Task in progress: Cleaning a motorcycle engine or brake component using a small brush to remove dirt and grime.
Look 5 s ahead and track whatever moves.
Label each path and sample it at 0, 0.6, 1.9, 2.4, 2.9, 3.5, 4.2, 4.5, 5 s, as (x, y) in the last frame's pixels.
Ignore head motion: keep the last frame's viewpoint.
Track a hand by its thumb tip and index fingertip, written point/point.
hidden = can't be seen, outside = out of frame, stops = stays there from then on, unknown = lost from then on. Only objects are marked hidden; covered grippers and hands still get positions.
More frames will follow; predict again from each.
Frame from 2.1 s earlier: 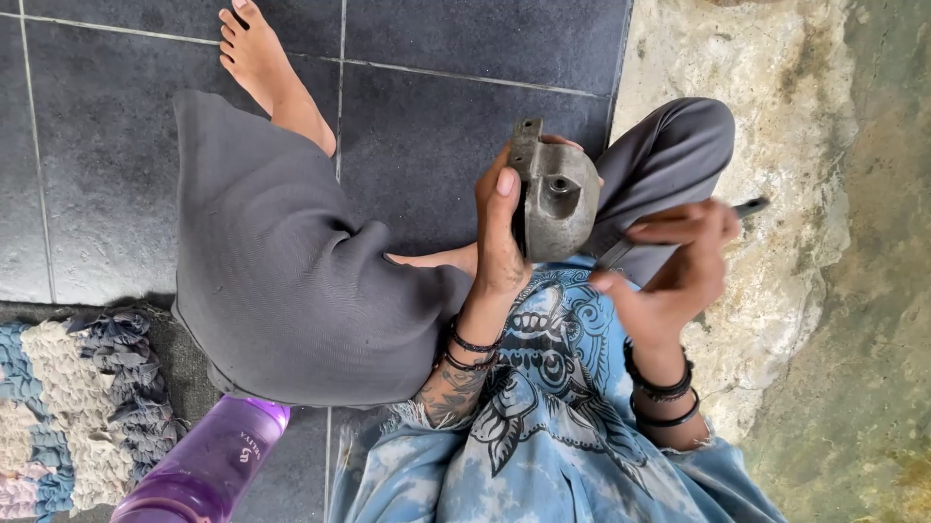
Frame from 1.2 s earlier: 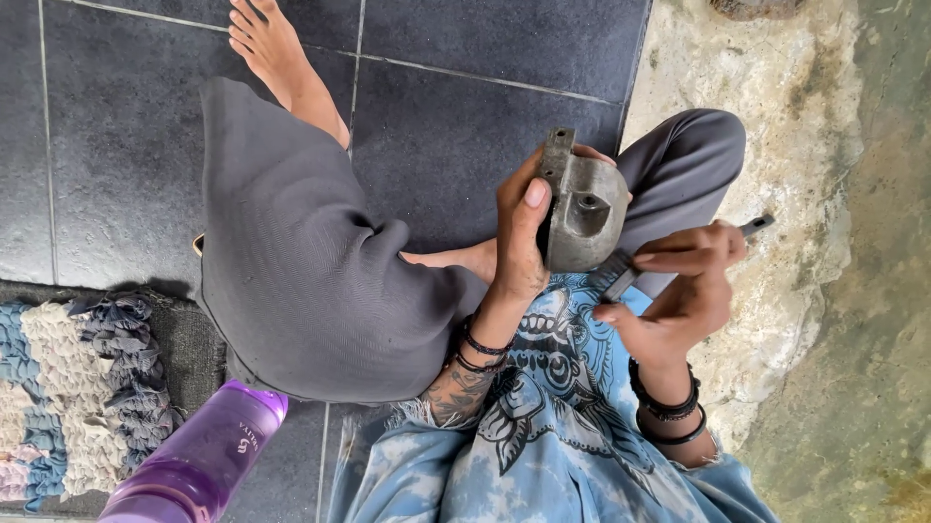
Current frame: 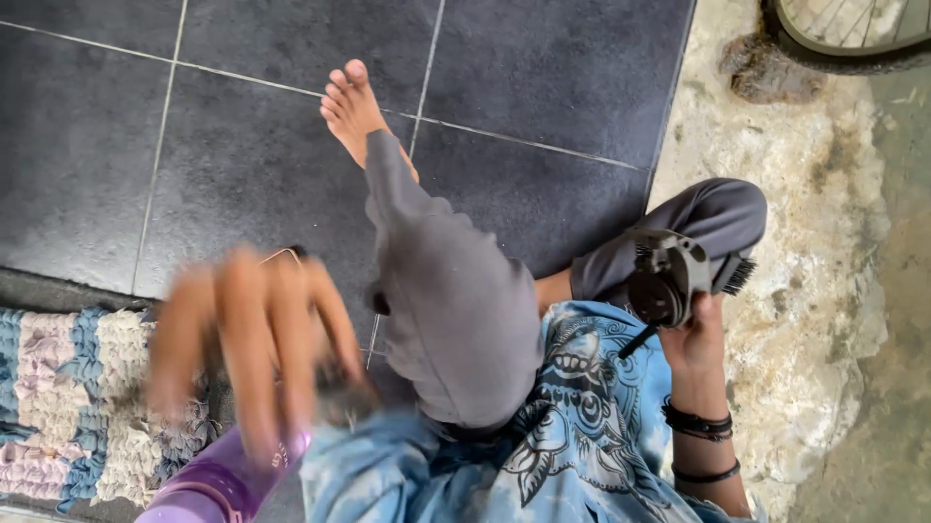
gray metal motorcycle component: (668, 279) (686, 275) (707, 295) (717, 289) (716, 297) (683, 290) (592, 284) (612, 290) (642, 298)
small black brush: (692, 302) (712, 299) (738, 312) (745, 306) (739, 315) (708, 306) (646, 294) (667, 300) (691, 301)
left hand: (147, 415)/(172, 406) (44, 68)/outside (222, 110)/(280, 80) (177, 95)/(219, 45) unknown
right hand: (702, 301)/(687, 265) (719, 293)/(706, 276) (734, 317)/(724, 270) (732, 313)/(724, 264) (729, 319)/(714, 263) (702, 309)/(694, 253) (611, 313)/(596, 266) (629, 318)/(614, 275) (663, 319)/(648, 272)

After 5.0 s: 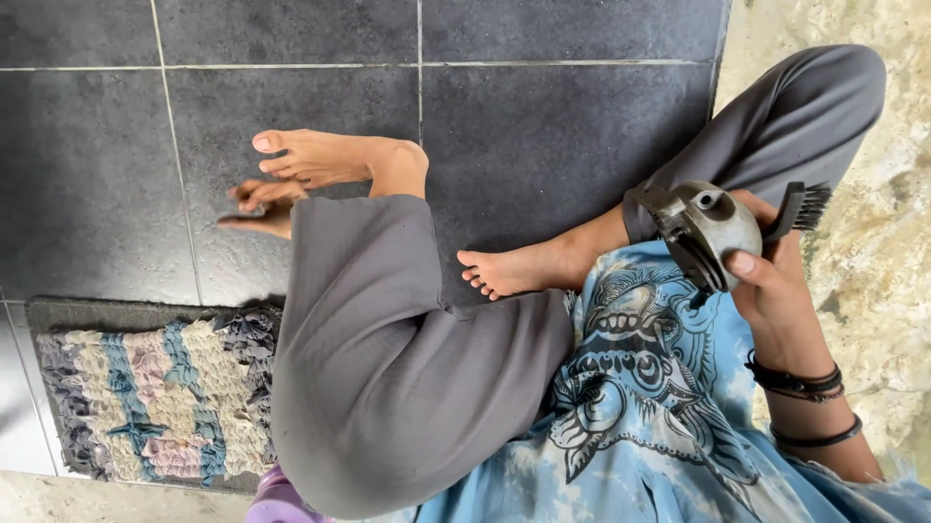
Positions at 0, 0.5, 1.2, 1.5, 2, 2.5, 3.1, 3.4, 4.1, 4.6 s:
gray metal motorcycle component: (708, 234) (743, 218) (762, 217) (696, 190) (505, 157) (555, 160) (589, 213) (569, 225) (555, 230) (567, 218)
small black brush: (774, 232) (810, 228) (882, 262) (803, 233) (790, 194) (822, 197) (715, 238) (704, 230) (698, 233) (708, 237)
left hand: (300, 236)/(344, 174) (451, 175)/(469, 32) (780, 300)/(774, 66) (703, 244)/(680, 98) (433, 118)/(511, 66) (495, 103)/(615, 43) (548, 199)/(589, 132) (525, 212)/(565, 154) (509, 211)/(557, 164) (503, 204)/(559, 156)
right hand: (735, 260)/(717, 200) (772, 249)/(761, 182) (731, 278)/(798, 176) (669, 267)/(716, 159) (863, 207)/(727, 119) (867, 189)/(813, 137) (634, 282)/(688, 227) (601, 300)/(659, 233) (599, 314)/(642, 255) (685, 252)/(691, 218)

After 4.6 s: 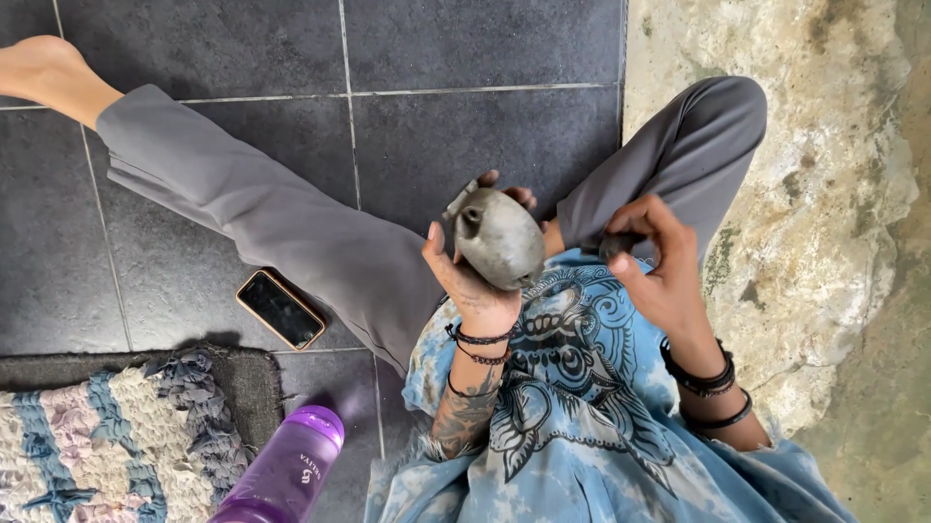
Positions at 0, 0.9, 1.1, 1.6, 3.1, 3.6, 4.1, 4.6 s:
gray metal motorcycle component: (498, 237) (537, 246) (529, 242) (543, 242) (537, 249) (491, 229) (463, 240) (505, 247)
small black brush: (623, 247) (588, 299) (577, 310) (592, 307) (589, 294) (548, 284) (520, 286) (566, 282)
left hand: (435, 227)/(486, 179) (537, 242)/(539, 203) (530, 240)/(534, 201) (552, 245)/(546, 205) (549, 254)/(543, 213) (495, 236)/(493, 182) (465, 242)/(461, 187) (514, 253)/(512, 198)
right hand: (602, 263)/(608, 231) (593, 285)/(567, 308) (582, 301)/(566, 333) (595, 293)/(574, 330) (596, 287)/(570, 325) (552, 270)/(543, 308) (523, 273)/(516, 307) (567, 270)/(553, 301)

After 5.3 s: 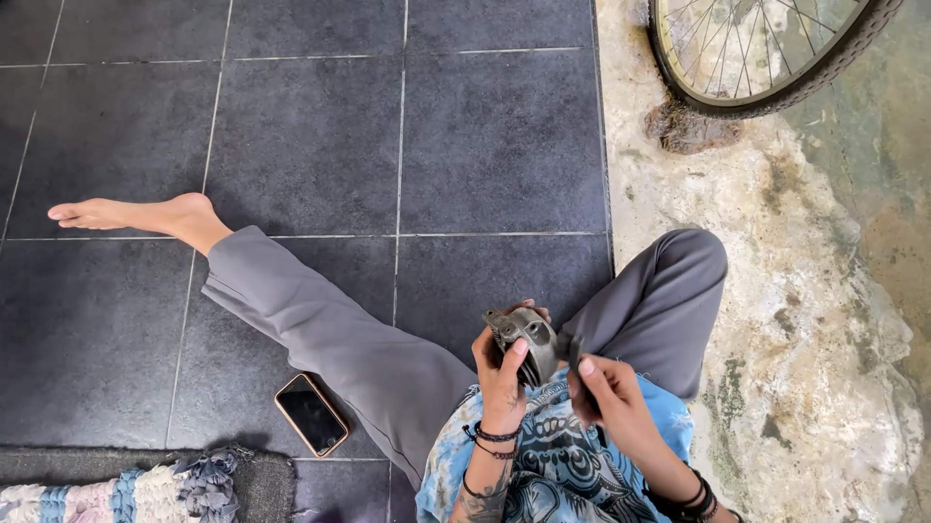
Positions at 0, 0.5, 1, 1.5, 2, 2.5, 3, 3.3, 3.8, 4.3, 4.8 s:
gray metal motorcycle component: (525, 344) (524, 339) (505, 341) (521, 340) (520, 337) (529, 343) (528, 342) (529, 344) (535, 352) (544, 360) (544, 361)
small black brush: (582, 378) (582, 382) (589, 375) (612, 358) (608, 356) (614, 361) (614, 363) (625, 354) (631, 343) (625, 345) (640, 330)
left hand: (527, 343)/(530, 305) (523, 352)/(513, 291) (467, 329)/(514, 289) (478, 344)/(531, 281) (485, 342)/(530, 275) (497, 351)/(536, 279) (506, 354)/(529, 283) (515, 357)/(525, 285) (519, 368)/(534, 293) (499, 354)/(555, 304) (513, 352)/(560, 342)
right hand: (582, 365)/(573, 398) (584, 366)/(573, 401) (577, 374)/(577, 377) (566, 397)/(587, 371) (557, 396)/(585, 367) (568, 398)/(595, 370) (565, 405)/(592, 375) (570, 399)/(597, 368) (577, 392)/(604, 360) (572, 406)/(594, 363) (571, 393)/(601, 356)

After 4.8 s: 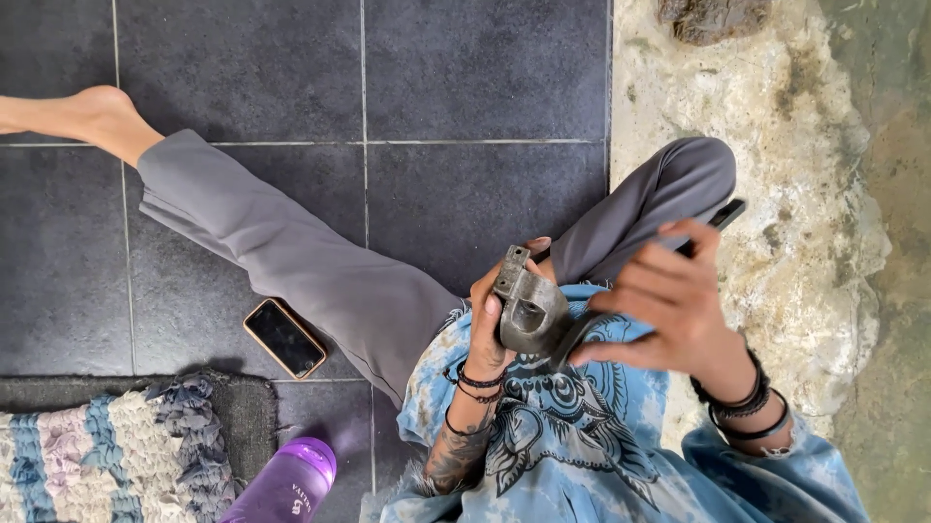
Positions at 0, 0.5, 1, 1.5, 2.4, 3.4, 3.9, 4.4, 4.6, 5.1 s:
gray metal motorcycle component: (529, 308) (531, 311) (535, 314) (501, 289) (493, 279) (494, 277) (498, 289) (517, 303) (524, 308) (545, 324)
small black brush: (646, 282) (638, 287) (624, 283) (582, 309) (570, 341) (569, 321) (576, 322) (601, 312) (619, 315) (652, 265)
left hand: (495, 302)/(548, 283) (504, 308)/(547, 281) (495, 360)/(535, 265) (468, 299)/(484, 222) (468, 288)/(480, 218) (486, 290)/(480, 217) (521, 333)/(484, 218) (560, 341)/(508, 229) (566, 346)/(527, 239) (578, 363)/(562, 258)
right hand: (560, 352)/(595, 307) (558, 362)/(595, 316) (596, 290)/(604, 254) (584, 327)/(584, 282) (579, 345)/(555, 313) (572, 326)/(547, 291) (576, 320)/(552, 285) (604, 313)/(578, 290) (609, 317)/(598, 298) (608, 329)/(617, 298)

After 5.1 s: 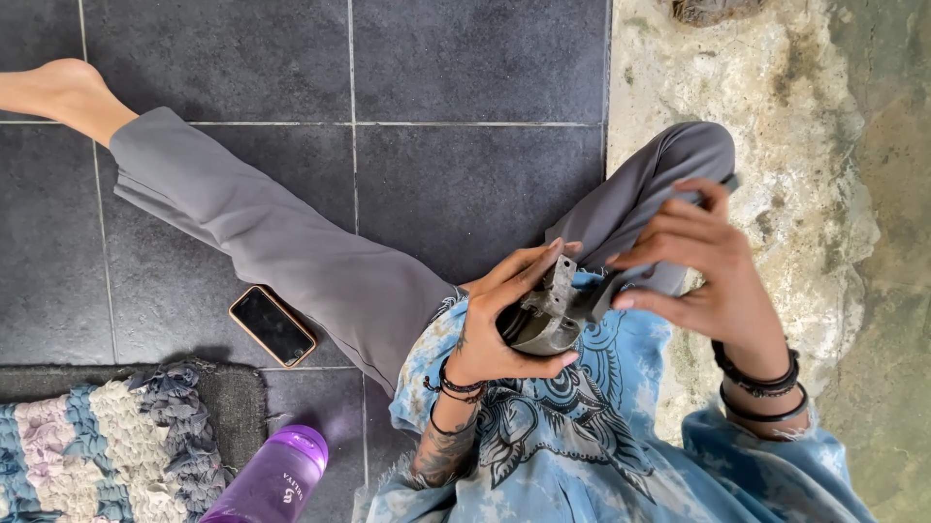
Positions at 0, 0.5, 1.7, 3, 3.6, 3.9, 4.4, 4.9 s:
gray metal motorcycle component: (543, 315) (555, 319) (547, 308) (560, 324) (550, 325) (514, 315) (494, 297) (514, 274)
small black brush: (655, 254) (669, 252) (679, 246) (660, 265) (672, 246) (669, 240) (648, 255) (601, 240)
left hand: (575, 355)/(562, 247) (582, 360)/(581, 253) (580, 349)/(564, 243) (587, 363)/(586, 258) (580, 369)/(575, 262) (518, 368)/(535, 246) (433, 292)/(503, 260) (468, 256)/(494, 227)
right hand: (606, 320)/(616, 288) (614, 315)/(625, 279) (614, 306)/(631, 269) (611, 298)/(636, 277) (601, 288)/(630, 268) (619, 261)/(649, 249) (613, 266)/(627, 254) (567, 252)/(589, 233)

